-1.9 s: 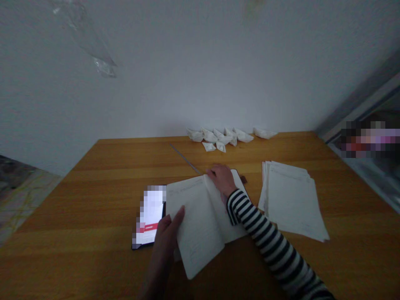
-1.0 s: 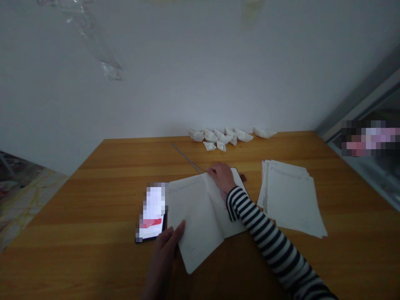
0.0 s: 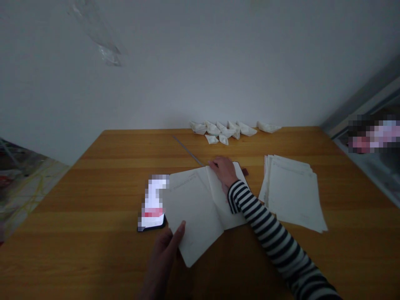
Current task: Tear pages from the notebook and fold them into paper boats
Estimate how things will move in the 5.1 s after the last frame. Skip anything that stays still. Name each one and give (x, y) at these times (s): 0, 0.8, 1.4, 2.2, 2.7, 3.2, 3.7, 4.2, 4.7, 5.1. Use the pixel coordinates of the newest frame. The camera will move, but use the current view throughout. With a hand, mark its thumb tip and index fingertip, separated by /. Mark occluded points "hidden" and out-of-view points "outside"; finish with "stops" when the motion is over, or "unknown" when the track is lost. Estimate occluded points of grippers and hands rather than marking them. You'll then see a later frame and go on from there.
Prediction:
white notebook page: (192, 215) (189, 217) (187, 222) (153, 230) (227, 219) (298, 201) hidden hidden hidden hidden
left hand: (189, 224)/(189, 236) (191, 237)/(192, 249) (186, 241)/(186, 257) (160, 258)/(150, 253) (234, 234)/(230, 219) (228, 224)/(230, 194) (196, 225)/(196, 222) (184, 220)/(186, 234) (184, 222)/(181, 234) (176, 224)/(176, 234)
right hand: (209, 162)/(212, 169) (209, 162)/(213, 169) (210, 162)/(213, 169) (212, 161)/(213, 164) (233, 239)/(232, 205) (284, 213)/(273, 205) (276, 234)/(269, 218) (190, 239)/(200, 200) unknown

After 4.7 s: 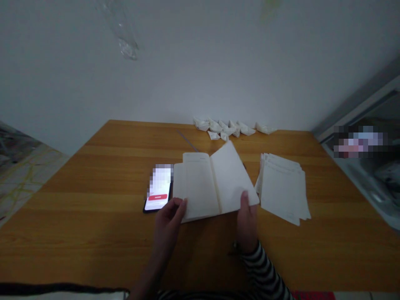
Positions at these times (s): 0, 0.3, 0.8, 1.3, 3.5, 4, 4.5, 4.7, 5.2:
maroon notebook: (214, 185) (213, 186) (212, 186) (211, 188) (195, 160) (186, 149) (187, 147) stops
stack of loose white pages: (283, 187) (283, 187) (283, 187) (283, 187) (283, 187) (283, 187) (277, 187) (274, 185) (257, 179)
left hand: (189, 202)/(185, 213) (181, 203)/(180, 214) (174, 211)/(171, 202) (172, 210)/(169, 202) (182, 164)/(175, 152) (174, 154)/(175, 146) unknown

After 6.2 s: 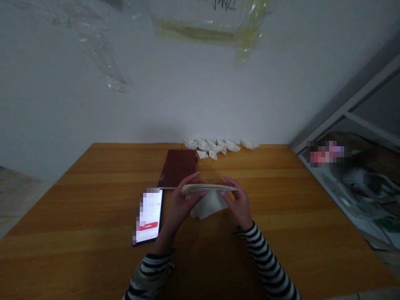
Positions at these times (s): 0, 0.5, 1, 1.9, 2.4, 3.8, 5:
stack of loose white pages: (209, 197) (220, 180) (227, 175) (218, 177) (219, 180) (218, 190) (221, 196)
left hand: (205, 192)/(198, 176) (208, 185)/(200, 173) (211, 184)/(208, 178) (211, 187)/(206, 178) (210, 185)/(206, 179) (212, 191)/(206, 187) (202, 191)/(198, 182)
right hand: (221, 192)/(223, 178) (235, 179)/(233, 174) (233, 177)/(231, 175) (220, 186)/(221, 181) (230, 177)/(251, 155) (223, 189)/(221, 188) (226, 200)/(222, 193)

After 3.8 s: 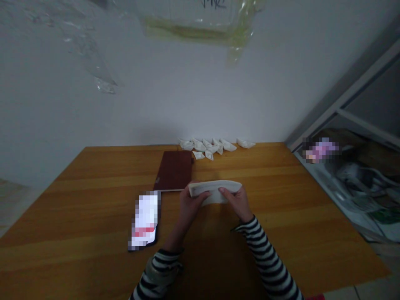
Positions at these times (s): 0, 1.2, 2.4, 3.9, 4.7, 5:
stack of loose white pages: (214, 191) (217, 197) (210, 199) (220, 175) (226, 175) (226, 175)
white notebook page: hidden hidden hidden (196, 232) (199, 226) (198, 223)
left hand: (208, 192)/(202, 188) (197, 193)/(193, 184) (193, 193)/(198, 195) (186, 229)/(185, 215) (189, 225)/(175, 208) (187, 224)/(183, 204)
right hand: (219, 190)/(217, 189) (223, 200)/(219, 194) (216, 202)/(211, 197) (227, 175)/(228, 170) (231, 197)/(228, 185) (216, 227)/(212, 209)

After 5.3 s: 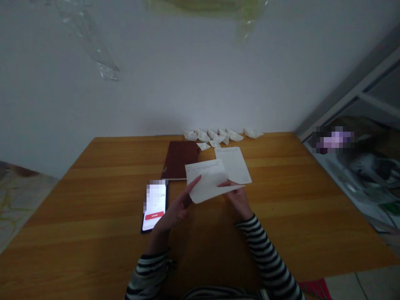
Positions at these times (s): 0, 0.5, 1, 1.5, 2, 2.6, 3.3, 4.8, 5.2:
white notebook page: (209, 181) (204, 179) (204, 181) (204, 182) (204, 186) (204, 186) (207, 188) (203, 207) (203, 205)
left hand: (191, 208)/(201, 180) (196, 189)/(197, 191) (199, 187)/(196, 182) (196, 184)/(196, 186) (190, 183)/(195, 190) (188, 184)/(193, 194) (191, 187)/(195, 196) (196, 192)/(196, 194) (195, 191)/(194, 194)
right hand: (222, 189)/(219, 189) (220, 189)/(221, 197) (218, 186)/(220, 191) (218, 186)/(217, 194) (217, 189)/(216, 200) (217, 191)/(218, 202) (217, 188)/(215, 183) (213, 192)/(214, 182) (214, 191)/(209, 199)

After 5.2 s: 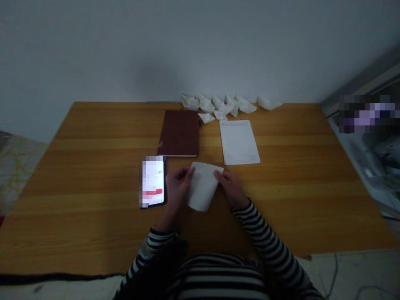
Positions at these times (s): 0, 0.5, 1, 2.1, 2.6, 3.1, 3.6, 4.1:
white notebook page: (204, 185) (207, 189) (215, 185) (218, 166) (208, 192) (204, 176) (204, 177) (209, 180)
left hand: (194, 170)/(194, 173) (201, 173)/(200, 178) (204, 174)/(199, 179) (195, 166)/(192, 166) (194, 170)/(193, 179) (195, 169)/(186, 153) (203, 180)/(204, 165) (202, 171)/(208, 167)
right hand: (217, 171)/(210, 178) (222, 167)/(223, 182) (226, 167)/(229, 178) (213, 172)/(210, 167) (207, 205)/(205, 199) (215, 175)/(212, 164) (218, 177)/(217, 183) (216, 175)/(222, 183)

